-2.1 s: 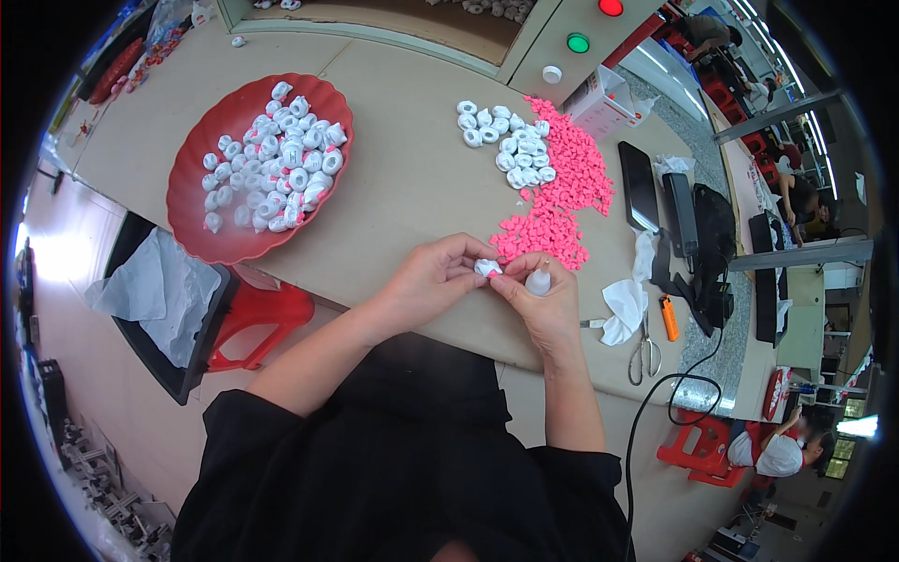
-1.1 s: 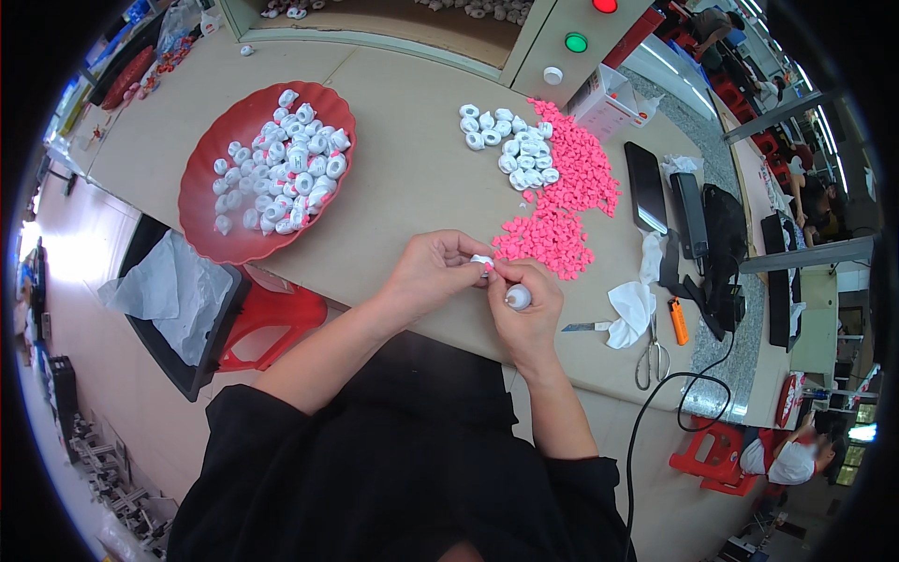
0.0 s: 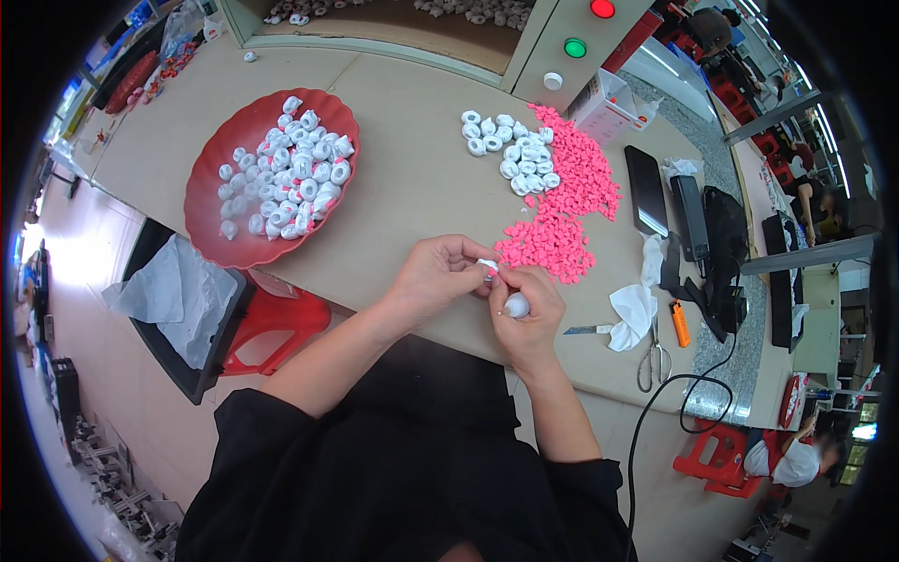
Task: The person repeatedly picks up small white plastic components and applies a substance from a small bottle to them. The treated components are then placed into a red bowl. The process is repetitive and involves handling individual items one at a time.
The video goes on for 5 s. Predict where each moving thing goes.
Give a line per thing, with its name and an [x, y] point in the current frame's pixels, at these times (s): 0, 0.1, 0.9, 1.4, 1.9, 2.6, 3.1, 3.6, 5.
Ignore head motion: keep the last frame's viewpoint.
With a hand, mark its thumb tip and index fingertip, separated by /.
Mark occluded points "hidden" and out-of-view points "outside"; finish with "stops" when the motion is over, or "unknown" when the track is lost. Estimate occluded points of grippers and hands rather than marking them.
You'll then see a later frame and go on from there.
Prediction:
small glue bottle: [517, 305] [513, 309] [535, 270] [576, 275] [545, 287] [542, 285] [541, 286] [540, 286] [599, 295]
white plastic component: [476, 146] [476, 146] [472, 132] [475, 235] [477, 250] [481, 252] [480, 252] [480, 249] [475, 245]
left hand: [485, 267]/[494, 260] [485, 268]/[495, 260] [473, 152]/[466, 132] [473, 244]/[475, 222] [475, 259]/[482, 240] [476, 260]/[486, 241] [479, 260]/[488, 241] [477, 259]/[484, 242] [475, 254]/[481, 235]
right hand: [497, 283]/[502, 274] [496, 284]/[502, 276] [528, 271]/[532, 252] [576, 275]/[580, 259] [532, 289]/[552, 275] [529, 288]/[549, 275] [522, 289]/[547, 273] [521, 288]/[549, 273] [580, 304]/[600, 279]

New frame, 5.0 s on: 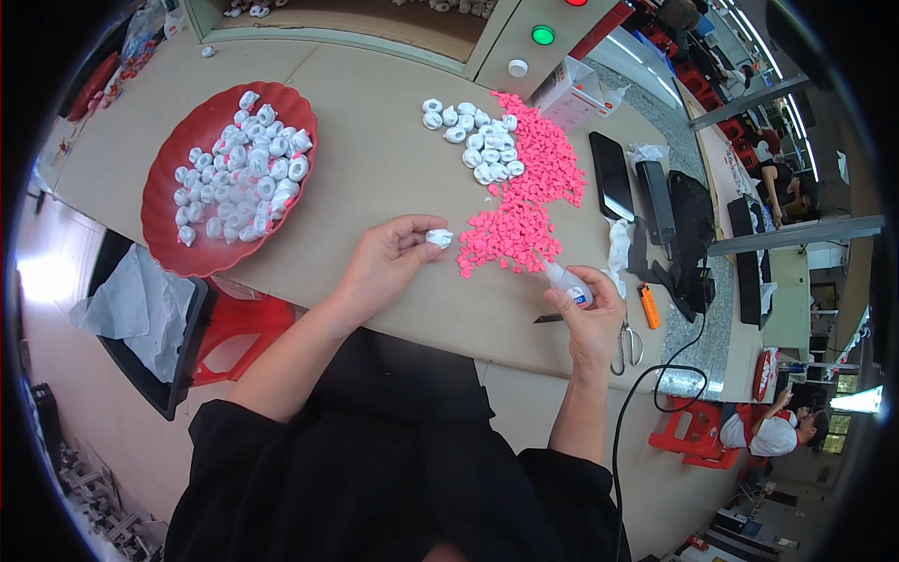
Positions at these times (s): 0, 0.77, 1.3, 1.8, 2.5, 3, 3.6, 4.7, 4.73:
small glue bottle: [567, 282] [529, 280] [536, 276] [500, 272] [491, 273] [483, 275] [487, 269] [500, 262] [500, 261]
white plastic component: [438, 237] [441, 239] [445, 243] [449, 254] [443, 244] [443, 244] [446, 243] [452, 247] [452, 246]
small pink plastic piece: hidden hidden [494, 261] [455, 262] [451, 249] [450, 250] [453, 246] hidden hidden
left hand: [438, 247]/[444, 227] [439, 249]/[447, 228] [443, 253]/[454, 232] [446, 263]/[464, 244] [445, 249]/[455, 235] [444, 249]/[456, 235] [445, 243]/[454, 233] [447, 231]/[454, 234] [446, 231]/[454, 234]
right hand: [548, 292]/[568, 267] [514, 273]/[513, 263] [498, 260]/[499, 256] [461, 263]/[469, 254] [457, 255]/[457, 246] [457, 259]/[456, 247] [459, 254]/[458, 244] [469, 245]/[464, 245] [469, 245]/[464, 244]

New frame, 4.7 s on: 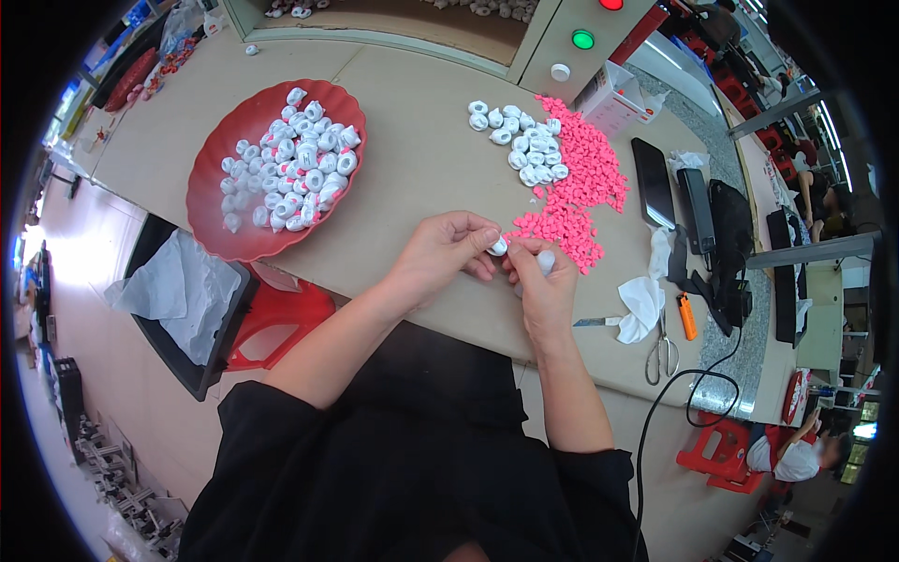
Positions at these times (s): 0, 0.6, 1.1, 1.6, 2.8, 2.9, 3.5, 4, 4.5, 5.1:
small glue bottle: [544, 263] [546, 272] [544, 276] [539, 276] [530, 169] [539, 165] [599, 270] [589, 278] [574, 286] [552, 303]
white plastic component: [497, 246] [500, 247] [500, 252] [464, 234] hidden hidden hidden hidden hidden hidden
heap of white plastic components: [524, 140] [524, 140] [524, 140] [524, 140] [512, 204] [509, 202] [501, 197] stops
left hand: [492, 231]/[499, 234] [501, 265]/[513, 220] [497, 270]/[516, 220] [451, 240]/[458, 190] [494, 183]/[484, 155] [487, 185]/[480, 151] [471, 244]/[486, 227] [494, 269]/[506, 247] [489, 277]/[497, 250] [487, 276]/[493, 253]
right hand: [514, 246]/[508, 245] [515, 256]/[510, 255] [512, 261]/[509, 261] [510, 261]/[505, 253] [516, 171]/[508, 155] [524, 162]/[521, 145] [599, 264]/[591, 242] [585, 279]/[595, 261] [569, 287]/[579, 269] [539, 308]/[558, 291]

